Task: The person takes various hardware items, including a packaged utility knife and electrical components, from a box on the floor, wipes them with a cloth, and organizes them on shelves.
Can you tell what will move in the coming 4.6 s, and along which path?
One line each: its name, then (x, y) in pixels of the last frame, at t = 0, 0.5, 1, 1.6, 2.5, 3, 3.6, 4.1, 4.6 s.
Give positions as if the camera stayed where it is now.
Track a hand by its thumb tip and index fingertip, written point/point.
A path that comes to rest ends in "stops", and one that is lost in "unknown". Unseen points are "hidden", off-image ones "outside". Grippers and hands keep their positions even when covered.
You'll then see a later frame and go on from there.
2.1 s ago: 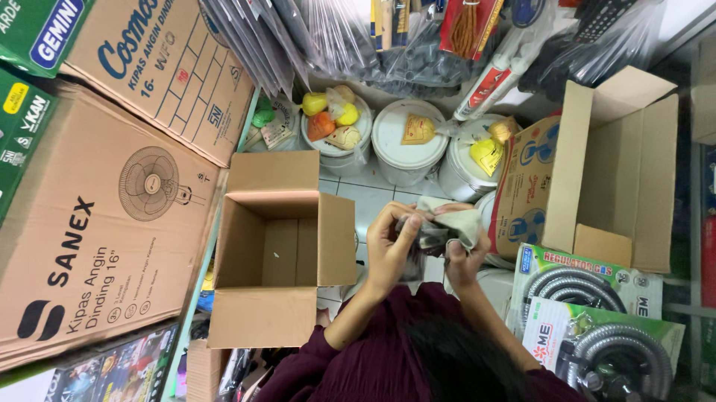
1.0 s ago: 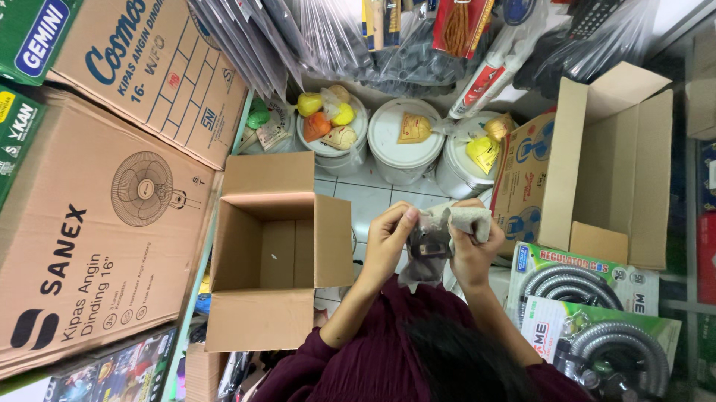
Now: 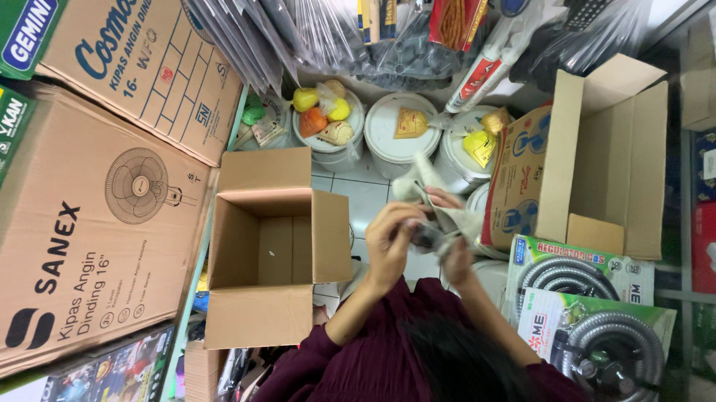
pale green wiping cloth: (442, 203) (422, 212) (403, 220) (460, 233) (498, 225) (511, 163) (529, 76) outside outside
black cable in clear plastic bag: (431, 238) (369, 239) (364, 233) (352, 232) (408, 231) (467, 188) (495, 58) outside outside
left hand: (416, 219)/(419, 218) (315, 194)/(322, 204) (336, 190)/(349, 204) (291, 198)/(306, 206) (416, 208)/(421, 206) (477, 167)/(475, 163) outside outside outside
right hand: (465, 231)/(432, 201) (413, 251)/(417, 238) (398, 272)/(405, 228) (460, 242)/(460, 224) (502, 230)/(507, 211) (413, 208)/(415, 193) (534, 60)/(535, 34) outside outside

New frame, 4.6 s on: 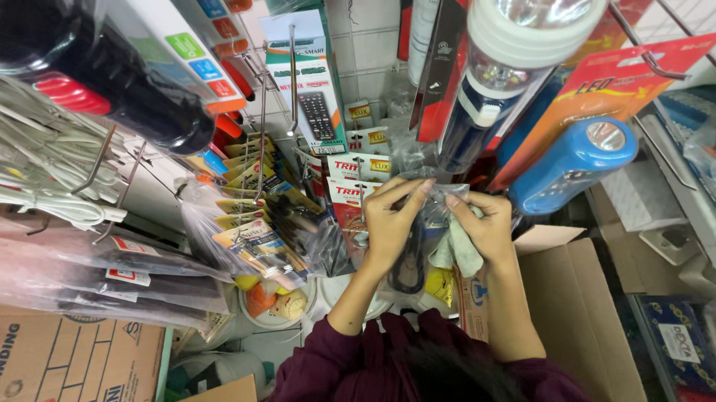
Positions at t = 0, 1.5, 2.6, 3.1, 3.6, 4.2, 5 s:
pale green wiping cloth: (459, 246) (437, 342) outside outside outside outside outside
black cable in clear plastic bag: (414, 240) (428, 222) hidden hidden hidden hidden hidden
left hand: (428, 187)/(428, 178) (432, 357)/(423, 325) outside outside outside outside outside
right hand: (450, 199)/(446, 195) (454, 315)/(447, 310) outside outside outside outside outside

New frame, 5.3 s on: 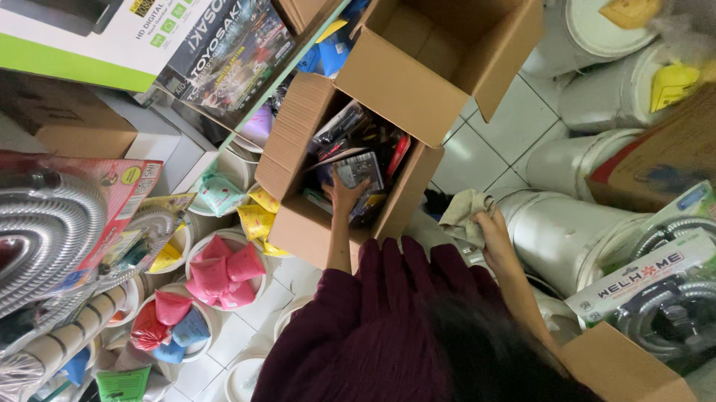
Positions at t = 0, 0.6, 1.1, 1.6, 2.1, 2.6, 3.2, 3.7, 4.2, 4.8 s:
pale green wiping cloth: (467, 213) (471, 202) (461, 208) (497, 216) (595, 236) (568, 227) (634, 135) outside outside outside
multitester in blue card package: (352, 173) (365, 172) (459, 194) (481, 255) (472, 182) (486, 189) (553, 124) outside outside outside
left hand: (369, 183)/(331, 164) (359, 174)/(330, 165) (437, 207)/(437, 193) (457, 260)/(457, 254) (424, 194)/(421, 186) (442, 199)/(439, 186) (497, 120)/(495, 108) (669, 88)/(657, 83) outside outside
right hand: (475, 216)/(471, 202) (480, 201)/(477, 188) (452, 223)/(458, 196) (508, 221)/(492, 197) (590, 238)/(609, 209) (582, 232)/(577, 218) (599, 144)/(648, 138) outside outside outside

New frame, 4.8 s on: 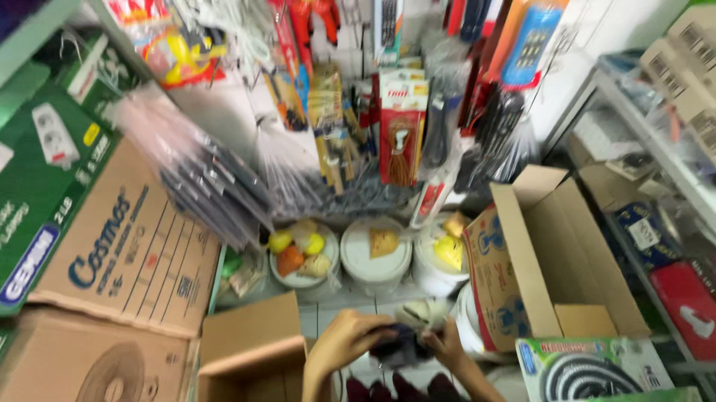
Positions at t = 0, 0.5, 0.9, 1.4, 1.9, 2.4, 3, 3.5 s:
pale green wiping cloth: (423, 316) (437, 284) (463, 243) (590, 125) (589, 111) outside outside outside
multitester in blue card package: (396, 344) (388, 301) (439, 242) (509, 139) (532, 144) outside outside outside
left hand: (387, 334)/(392, 322) (380, 293)/(384, 284) (425, 224)/(422, 201) (501, 150)/(486, 130) (525, 165)/(515, 138) outside outside outside
right hand: (424, 334)/(415, 314) (439, 295)/(440, 281) (451, 248)/(452, 241) (585, 130)/(578, 117) (575, 106)/(610, 91) outside outside outside

